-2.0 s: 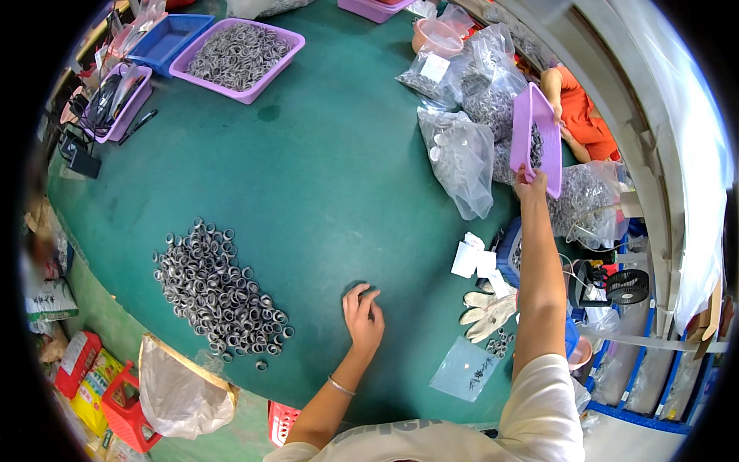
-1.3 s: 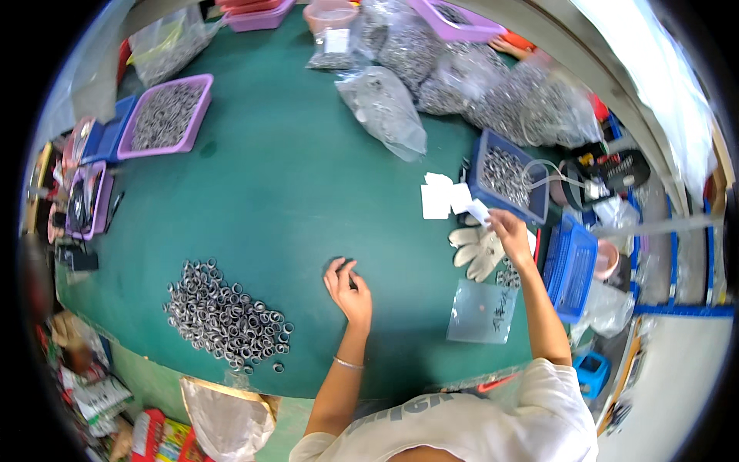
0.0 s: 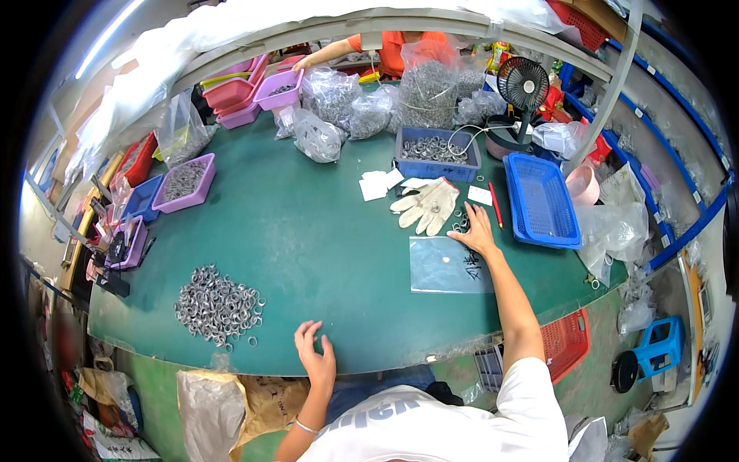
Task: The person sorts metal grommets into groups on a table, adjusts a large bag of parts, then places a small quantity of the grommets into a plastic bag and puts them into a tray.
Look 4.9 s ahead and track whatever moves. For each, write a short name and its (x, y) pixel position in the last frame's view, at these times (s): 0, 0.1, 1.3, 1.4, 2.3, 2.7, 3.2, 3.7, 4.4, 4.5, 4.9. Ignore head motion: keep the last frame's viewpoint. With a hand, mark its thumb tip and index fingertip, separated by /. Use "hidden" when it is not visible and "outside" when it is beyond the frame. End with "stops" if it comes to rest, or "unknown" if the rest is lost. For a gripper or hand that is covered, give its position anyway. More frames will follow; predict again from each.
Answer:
handful of metal grommets: (461, 222) (461, 221) (490, 218) (483, 219) (409, 251) (407, 248) (410, 252) (407, 249) (400, 240) (397, 236) (389, 231)
left hand: (324, 338)/(321, 323) (322, 342)/(318, 328) (328, 341)/(328, 331) (345, 329)/(346, 317) (408, 242)/(421, 232) (405, 241)/(421, 228) (408, 244)/(425, 233) (407, 242)/(426, 230) (404, 233)/(422, 229) (403, 230)/(419, 226) (400, 226)/(422, 223)
right hand: (448, 237)/(465, 203) (449, 234)/(463, 204) (488, 204)/(486, 209) (481, 207)/(478, 210) (471, 238)/(475, 229) (474, 240)/(473, 234) (432, 250)/(429, 242) (439, 236)/(440, 232) (430, 231)/(426, 226) stops

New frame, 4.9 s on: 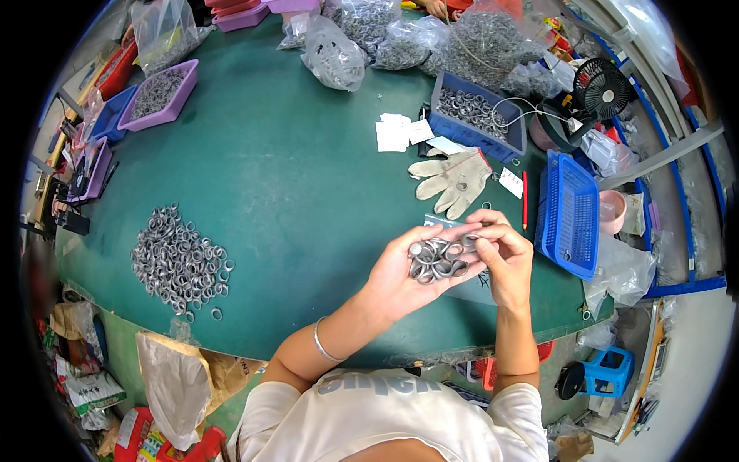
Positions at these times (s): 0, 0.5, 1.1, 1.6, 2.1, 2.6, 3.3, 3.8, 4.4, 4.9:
handful of metal grommets: (436, 259) (433, 253) (430, 253) (422, 237) (399, 173) (360, 139) (407, 98) (401, 68) (405, 55) (406, 57)
left hand: (436, 225)/(464, 230) (429, 216)/(473, 213) (423, 213)/(463, 202) (417, 216)/(431, 209) (391, 151)/(401, 147) (347, 126)/(351, 118) (388, 84)/(398, 78) (384, 62)/(390, 58) (395, 52)/(399, 47) (394, 53)/(398, 49)
right hand: (475, 245)/(472, 238) (501, 213)/(501, 204) (486, 219)/(491, 208) (478, 206)/(482, 204) (491, 134)/(491, 127) unknown

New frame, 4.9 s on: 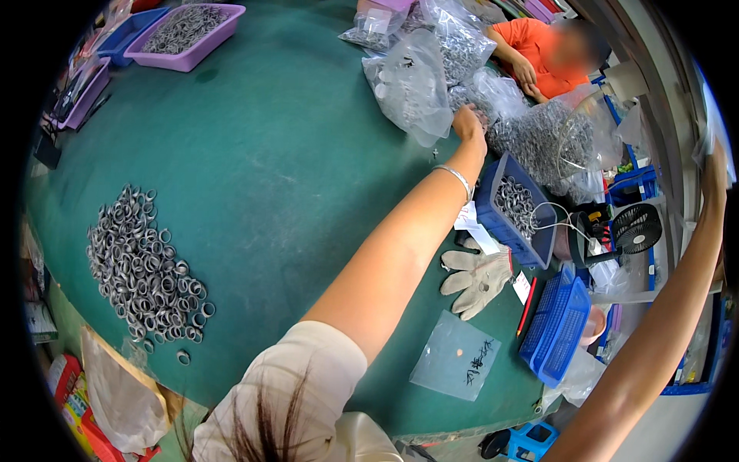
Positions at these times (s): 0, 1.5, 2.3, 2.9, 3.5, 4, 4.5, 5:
handful of metal grommets: (476, 117) (468, 130) (457, 155) (447, 154) (450, 155) (472, 188) (439, 258) (426, 279)
left hand: (466, 106)/(471, 103) (452, 109)/(464, 113) (452, 138)/(465, 139) (448, 137)/(462, 135) (454, 137)/(470, 138) (474, 169)/(498, 175) (450, 232)/(470, 223) (430, 260)/(436, 238)
right hand: (697, 111)/(693, 100) (696, 136)/(692, 125) (693, 131)/(689, 122) (686, 116)/(682, 107) (683, 100)/(679, 91) (688, 106)/(692, 99) (635, 231)/(654, 220) (442, 261)/(426, 234)

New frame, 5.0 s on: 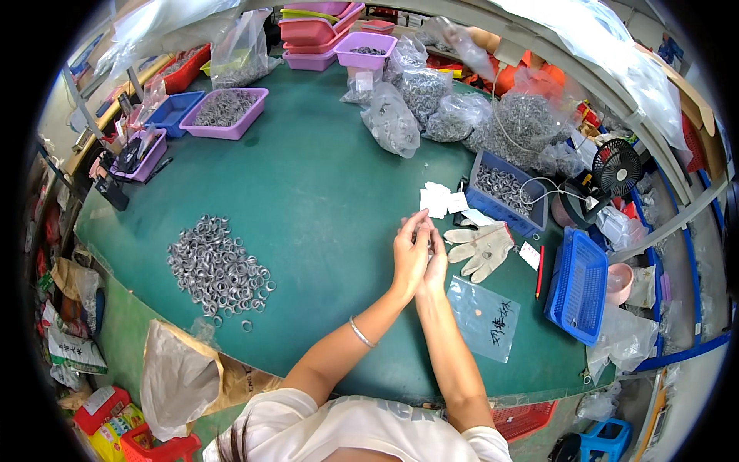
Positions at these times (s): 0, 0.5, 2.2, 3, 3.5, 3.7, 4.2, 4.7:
handful of metal grommets: (427, 246) (450, 246) (421, 274) (424, 266) (427, 259) (426, 206) hidden hidden
small clear unmarked plastic bag: (462, 46) (451, 134) (404, 244) (426, 264) (459, 250) (440, 195) (340, 101) (328, 73)
left hand: (422, 225)/(425, 213) (442, 170)/(430, 158) (397, 260)/(398, 257) (409, 207)/(410, 204) (418, 262)/(406, 238) (394, 245)/(380, 221) (369, 242)/(363, 228) (362, 252)/(358, 239)
right hand: (437, 232)/(423, 217) (456, 234)/(449, 226) (423, 256)/(408, 253) (464, 264)/(461, 263) (463, 190)/(470, 188) (434, 154)/(441, 154) (344, 54)/(348, 57) (325, 40)/(326, 45)

